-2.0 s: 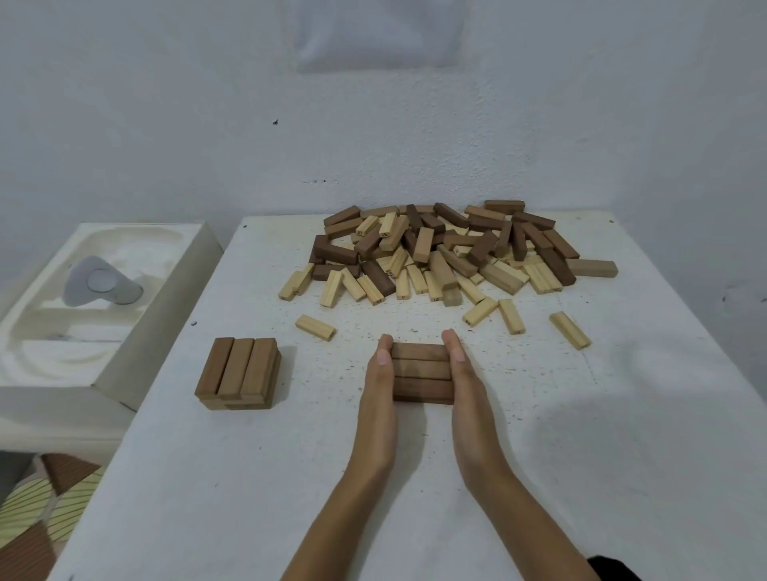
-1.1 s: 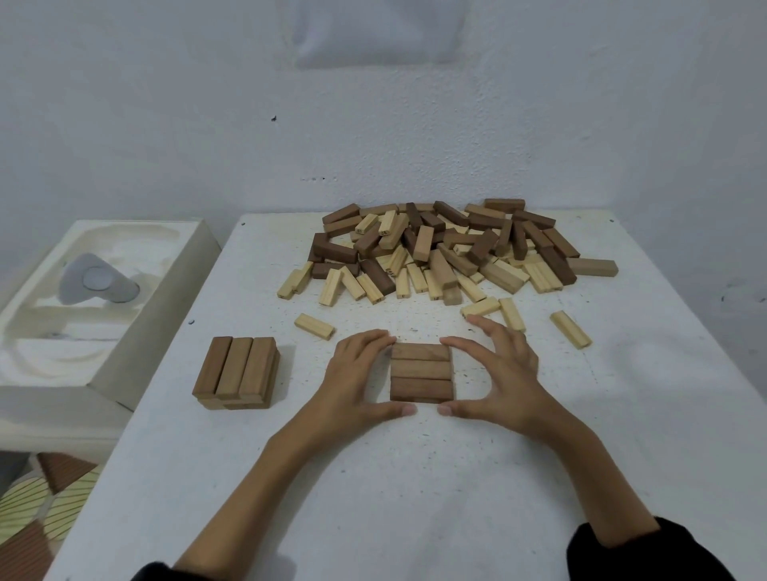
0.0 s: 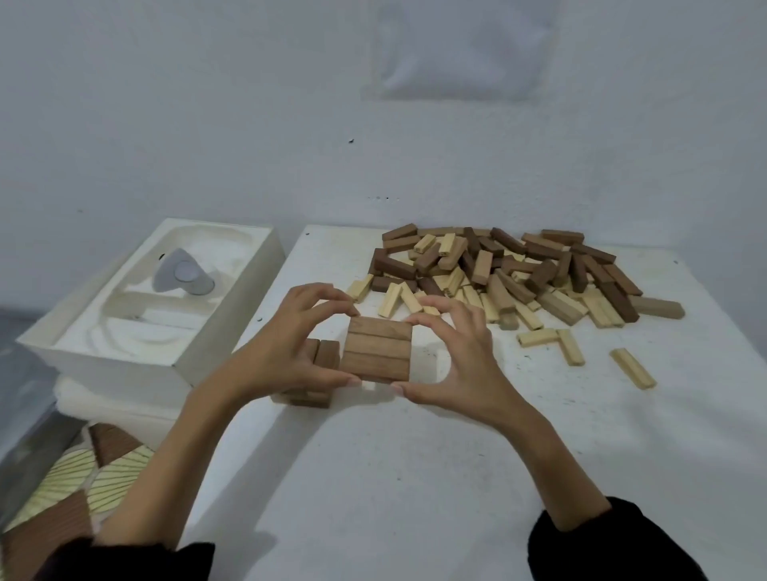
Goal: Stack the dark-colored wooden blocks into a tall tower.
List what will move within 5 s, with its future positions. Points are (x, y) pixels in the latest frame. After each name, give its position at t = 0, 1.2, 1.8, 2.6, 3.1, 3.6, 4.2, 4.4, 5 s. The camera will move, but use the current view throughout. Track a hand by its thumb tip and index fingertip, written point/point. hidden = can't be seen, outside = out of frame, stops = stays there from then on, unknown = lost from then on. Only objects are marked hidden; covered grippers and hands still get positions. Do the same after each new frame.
row of three brown wooden blocks: (378, 349) (298, 358) stops
dark brown wooden block: (397, 267) (397, 267) (397, 267) (397, 267) (397, 267) (397, 267) (396, 260) (396, 257) (396, 250)
medium brown wooden block: (428, 256) (428, 256) (428, 256) (428, 256) (428, 256) (428, 256) (416, 259) stops
left hand: (364, 385)/(365, 319) (291, 393)/(303, 329) (237, 321)/(284, 313) unknown
right hand: (391, 386)/(398, 320) (309, 402)/(330, 332) (302, 382)/(355, 303) (292, 383)/(340, 326) (342, 356)/(375, 310) (525, 338)/(517, 316) (528, 344)/(518, 322) stops

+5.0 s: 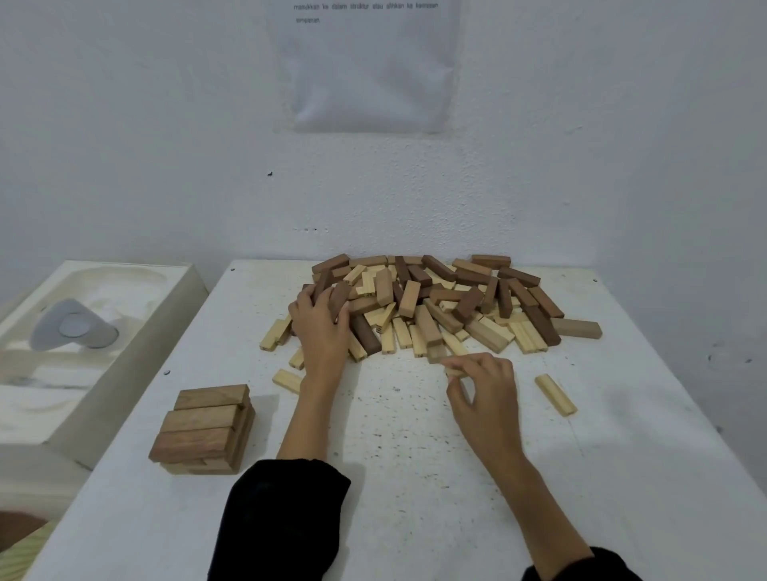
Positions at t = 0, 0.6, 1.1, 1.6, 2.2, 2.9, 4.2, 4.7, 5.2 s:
dark brown wooden block: (321, 285) (391, 384) (375, 391) (372, 391) (372, 424) (386, 437) (380, 438) (229, 400) (171, 418)
medium brown wooden block: (339, 296) (398, 413) (381, 412) (379, 419) (388, 442) (408, 438) (402, 440) (255, 400) (196, 415)
dark brown wooden block: (467, 304) (470, 305) (476, 349) (446, 439) (450, 438) (432, 443) (424, 440) (280, 398) (220, 412)
left hand: (344, 301)/(330, 286) (412, 415)/(418, 384) (399, 418)/(399, 399) (397, 422)/(391, 401) (393, 446)/(380, 391) (402, 482)/(402, 387) (400, 481)/(402, 401) (243, 441)/(258, 360) (177, 456)/(201, 379)
right hand: (451, 376)/(442, 360) (456, 316)/(463, 301) (465, 351)/(464, 339) (432, 457)/(432, 443) (413, 482)/(422, 410) (423, 480)/(423, 398) (407, 479)/(405, 397) (248, 442)/(269, 353) (194, 448)/(215, 369)

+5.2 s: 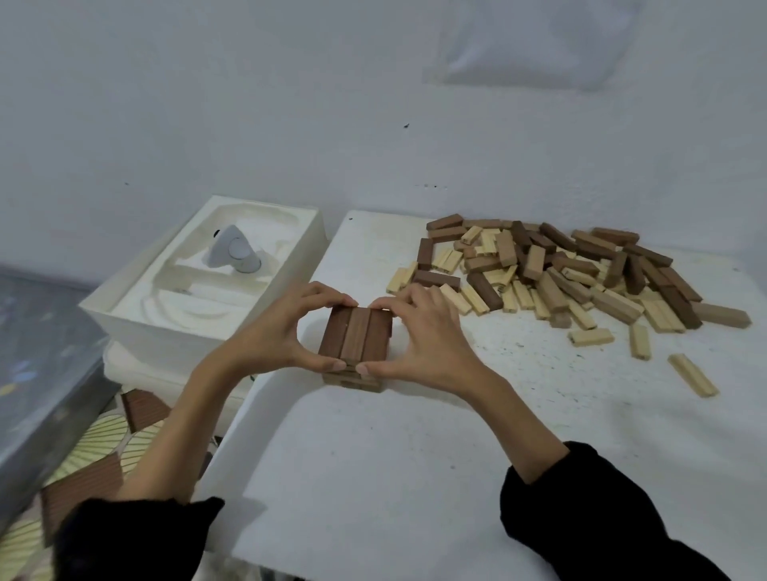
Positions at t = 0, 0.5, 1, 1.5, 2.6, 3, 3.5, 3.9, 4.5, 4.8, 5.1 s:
medium brown wooden block: (615, 268) (615, 268) (615, 268) (615, 268) (615, 268) (615, 268) (615, 268) (615, 268) (615, 268) (598, 264) (620, 259)
dark reddish-brown wooden block: (634, 273) (634, 273) (634, 273) (634, 273) (634, 273) (634, 273) (635, 269) (646, 282) (600, 314) (592, 309) (611, 303)
left hand: (347, 365)/(362, 306) (350, 373)/(359, 294) (349, 374)/(359, 292) (352, 370)/(363, 293) (543, 340)/(540, 320) (568, 302)/(563, 279) (564, 276)/(547, 265) (564, 276)/(545, 266) (552, 274)/(545, 265) (529, 281)/(543, 268) (532, 283)/(552, 271)
right hand: (355, 363)/(368, 299) (353, 377)/(384, 293) (352, 375)/(380, 303) (358, 369)/(378, 305) (577, 346)/(569, 322) (634, 318)/(633, 304) (631, 295)/(628, 277) (658, 286)/(664, 281) (596, 272)/(609, 273) (609, 267)/(610, 272) (642, 263)/(640, 266)

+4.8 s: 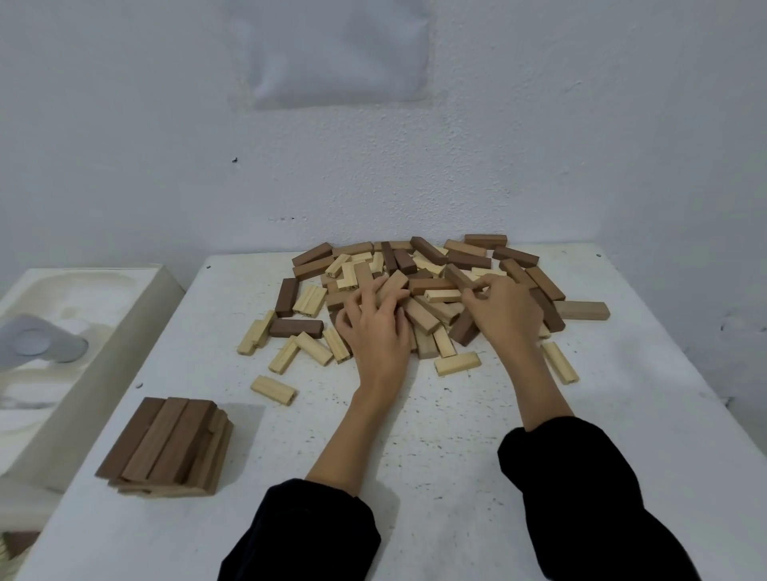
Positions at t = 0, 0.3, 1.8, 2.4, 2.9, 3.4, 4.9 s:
light brown wooden block: (391, 287) (394, 292) (367, 434) (383, 418) (383, 421) (395, 420) (399, 418)
medium brown wooden block: (461, 279) (463, 280) (387, 442) (402, 437) (402, 442) (398, 441) (403, 437)
dark reddish-brown wooden block: (465, 326) (465, 327) (417, 451) (421, 454) (417, 465) (408, 465) (406, 462)
left hand: (394, 311)/(407, 294) (390, 316)/(408, 300) (402, 478)/(394, 384) (425, 470)/(399, 373) (392, 485)/(343, 374) (399, 496)/(364, 378) (396, 504)/(368, 377)
right hand: (470, 282)/(475, 285) (480, 283)/(486, 283) (398, 498)/(394, 394) (462, 394)/(434, 388) (438, 453)/(444, 374) (414, 499)/(425, 386) (421, 500)/(432, 376)

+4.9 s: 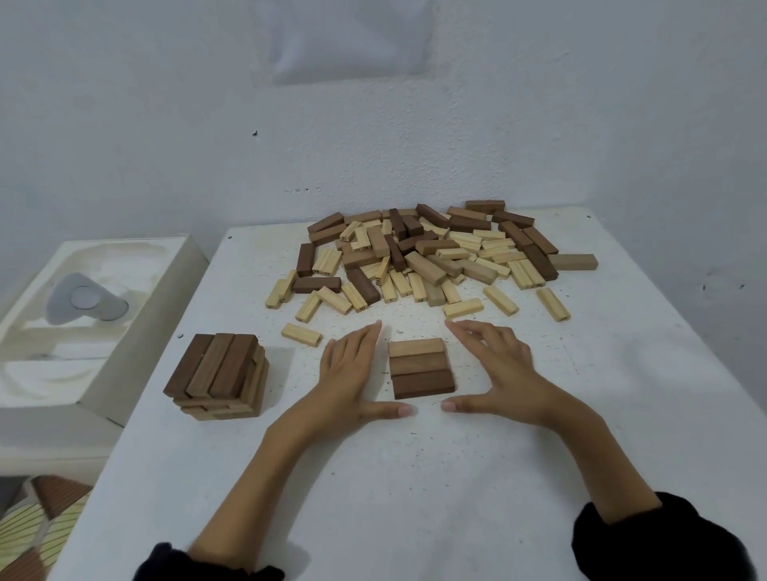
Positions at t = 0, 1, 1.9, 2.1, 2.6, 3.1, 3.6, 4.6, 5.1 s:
light brown wooden block: (416, 347) (282, 305) (212, 336) stops
medium brown wooden block: (419, 363) (281, 326) (209, 354) stops
dark reddish-brown wooden block: (423, 383) (280, 352) (204, 376) (204, 376) (207, 375) stops
left hand: (417, 410)/(385, 320) (256, 372)/(273, 296) (178, 399)/(198, 306) (199, 406)/(206, 303) (208, 398)/(216, 303) (104, 313)/(182, 302) (135, 359)/(225, 342) (204, 433)/(222, 344) (215, 418)/(219, 329)
right hand: (438, 407)/(443, 316) (294, 372)/(307, 294) (204, 404)/(236, 310) (218, 406)/(245, 315) (227, 400)/(242, 327) (226, 348)/(265, 300) (239, 373)/(246, 344) (231, 429)/(255, 328) (216, 414)/(242, 316)

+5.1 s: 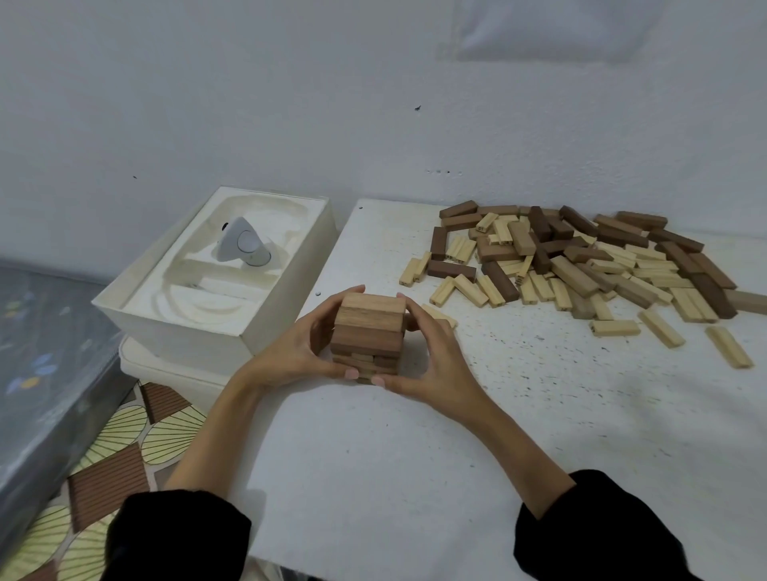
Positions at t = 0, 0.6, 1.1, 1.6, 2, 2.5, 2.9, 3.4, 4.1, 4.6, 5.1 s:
left hand: (357, 381)/(365, 296) (358, 378)/(360, 292) (359, 375)/(368, 316) (362, 370)/(370, 313) (367, 370)/(370, 310) (362, 362)/(368, 307) (296, 266)/(337, 265) (292, 279)/(359, 279) (369, 362)/(352, 270) (357, 363)/(354, 276) (356, 358)/(353, 301)
right hand: (367, 378)/(401, 289) (366, 382)/(402, 290) (377, 378)/(397, 306) (376, 373)/(394, 306) (374, 375)/(396, 300) (368, 363)/(386, 303) (411, 323)/(419, 271) (395, 323)/(413, 285) (378, 348)/(403, 273) (378, 357)/(399, 278) (376, 358)/(391, 294)

